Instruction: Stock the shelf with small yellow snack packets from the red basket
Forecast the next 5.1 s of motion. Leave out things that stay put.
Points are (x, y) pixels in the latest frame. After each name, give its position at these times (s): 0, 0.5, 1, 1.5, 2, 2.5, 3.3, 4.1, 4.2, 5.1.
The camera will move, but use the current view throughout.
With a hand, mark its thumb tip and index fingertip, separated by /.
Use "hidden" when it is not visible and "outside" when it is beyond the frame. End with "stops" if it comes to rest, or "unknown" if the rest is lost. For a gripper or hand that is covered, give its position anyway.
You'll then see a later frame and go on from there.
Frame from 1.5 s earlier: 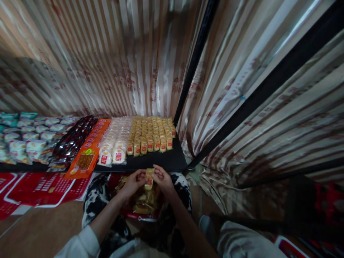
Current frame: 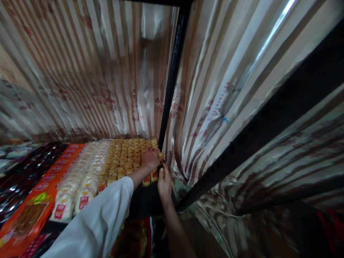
small yellow snack packet: hidden hidden hidden hidden hidden hidden outside (136, 202) (145, 188) (162, 159)
right hand: (162, 169)/(162, 162) (162, 166)/(160, 161) (159, 168)/(158, 162) (161, 169)/(159, 164) (126, 225)/(121, 223) outside outside (139, 216)/(138, 204) (150, 202)/(151, 189) (163, 176)/(162, 166)

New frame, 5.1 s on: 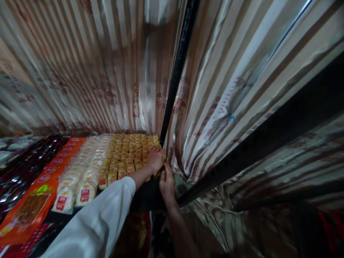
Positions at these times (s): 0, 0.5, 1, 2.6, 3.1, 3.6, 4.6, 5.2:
small yellow snack packet: hidden hidden hidden hidden hidden hidden (114, 226) (126, 206)
left hand: (163, 157)/(165, 153) (162, 156)/(163, 156) (157, 177)/(163, 174) unknown
right hand: (164, 172)/(163, 162) (162, 172)/(160, 161) (161, 172)/(160, 164) (121, 256)/outside unknown

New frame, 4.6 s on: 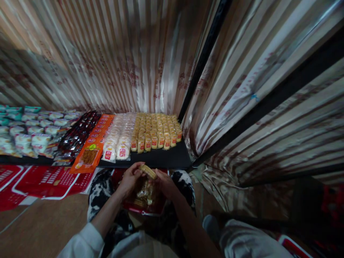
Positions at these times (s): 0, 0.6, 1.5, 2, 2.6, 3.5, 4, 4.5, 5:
small yellow snack packet: (149, 171) (155, 162) (184, 137) hidden hidden (180, 140) stops
left hand: (145, 170)/(144, 164) (155, 160)/(151, 152) (184, 137)/(188, 132) (183, 135)/(186, 131) (186, 140)/(188, 138) (136, 187)/(138, 188) (141, 196)/(142, 197) (139, 191)/(144, 186) (137, 189)/(140, 185)
right hand: (156, 169)/(148, 172) (158, 166)/(159, 161) (184, 149)/(186, 142) (181, 149)/(182, 140) (179, 149)/(182, 140) (143, 187)/(138, 187) (143, 194)/(140, 190) (146, 181)/(146, 180) (148, 178)/(148, 172)

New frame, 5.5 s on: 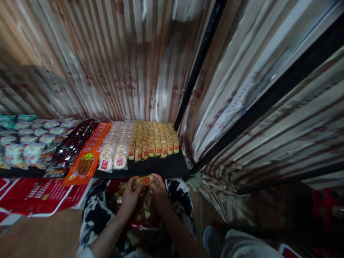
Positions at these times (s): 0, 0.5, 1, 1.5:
small yellow snack packet: (144, 180) (160, 146) (175, 125) (179, 124)
right hand: (150, 180)/(151, 175) (178, 146)/(181, 142) (177, 136)/(180, 134) (174, 137)/(177, 133)

